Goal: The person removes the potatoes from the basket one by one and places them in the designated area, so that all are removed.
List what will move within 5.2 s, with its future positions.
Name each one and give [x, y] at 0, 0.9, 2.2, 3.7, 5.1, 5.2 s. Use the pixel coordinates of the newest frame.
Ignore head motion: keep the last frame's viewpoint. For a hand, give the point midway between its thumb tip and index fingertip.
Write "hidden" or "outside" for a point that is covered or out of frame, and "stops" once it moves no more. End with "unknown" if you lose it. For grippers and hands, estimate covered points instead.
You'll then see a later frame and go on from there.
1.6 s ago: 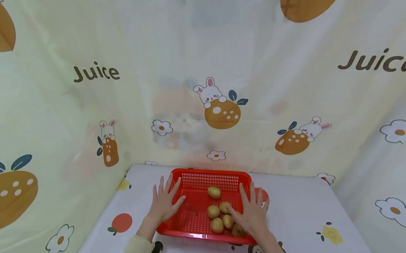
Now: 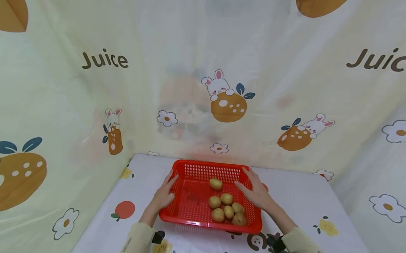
oval yellow potato: [216, 184] [216, 184] [218, 184] [259, 167] [279, 193] [279, 193]
right hand: [244, 173] [230, 174] [224, 178] [267, 162] [287, 188] [287, 186]

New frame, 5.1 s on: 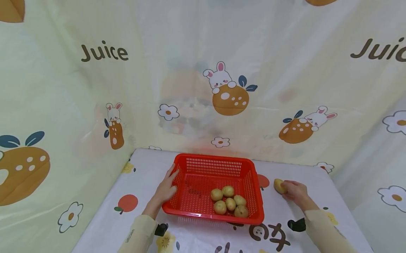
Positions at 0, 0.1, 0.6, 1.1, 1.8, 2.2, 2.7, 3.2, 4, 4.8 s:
right hand: [288, 181] [288, 179] [286, 167] [268, 158] [241, 166] [236, 173] [237, 175] [238, 182] [240, 190] [239, 190]

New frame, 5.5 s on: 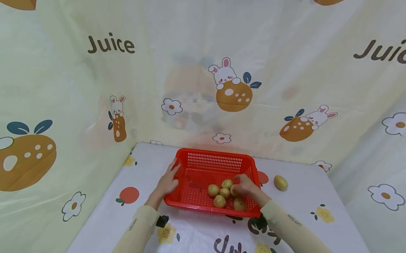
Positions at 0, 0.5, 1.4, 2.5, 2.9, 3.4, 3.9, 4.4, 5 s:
small yellow potato: [235, 190] [238, 180] [260, 162] [292, 185] [291, 190] [290, 195] stops
right hand: [240, 182] [244, 174] [266, 157] [297, 180] [297, 185] [295, 189] [297, 182] [277, 169] [260, 165]

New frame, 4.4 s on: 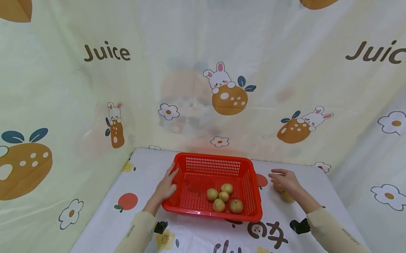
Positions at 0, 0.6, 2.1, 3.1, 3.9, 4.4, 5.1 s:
brownish potato: [236, 206] [236, 206] [236, 206] [232, 200] [255, 175] [285, 189] [285, 203]
right hand: [275, 171] [258, 167] [237, 193] [237, 188] [262, 165] [287, 179] [289, 193]

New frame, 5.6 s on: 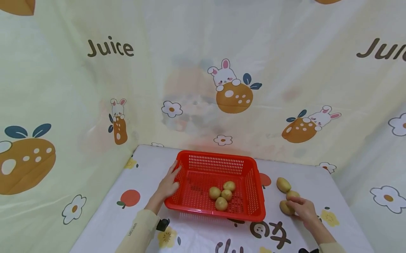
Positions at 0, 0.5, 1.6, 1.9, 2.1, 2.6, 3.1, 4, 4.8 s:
pale yellow potato: [229, 186] [229, 186] [229, 186] [229, 186] [229, 186] [230, 186] [230, 186] [228, 184] [237, 181]
right hand: [291, 197] [295, 190] [253, 171] [245, 175] [240, 178] [238, 180] [239, 178] [236, 176] [246, 174]

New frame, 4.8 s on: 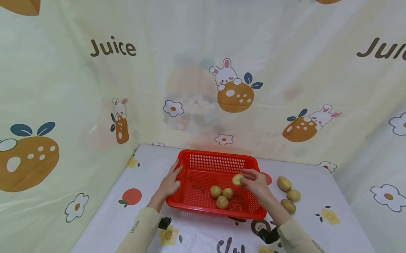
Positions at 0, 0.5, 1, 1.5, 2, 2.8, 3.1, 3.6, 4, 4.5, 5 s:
pale yellow potato: [239, 180] [264, 183] [287, 198] [295, 208] [300, 220] stops
right hand: [247, 173] [272, 176] [294, 190] [303, 201] [308, 210] [310, 202] [301, 191] [278, 177] [264, 172] [242, 179] [237, 184]

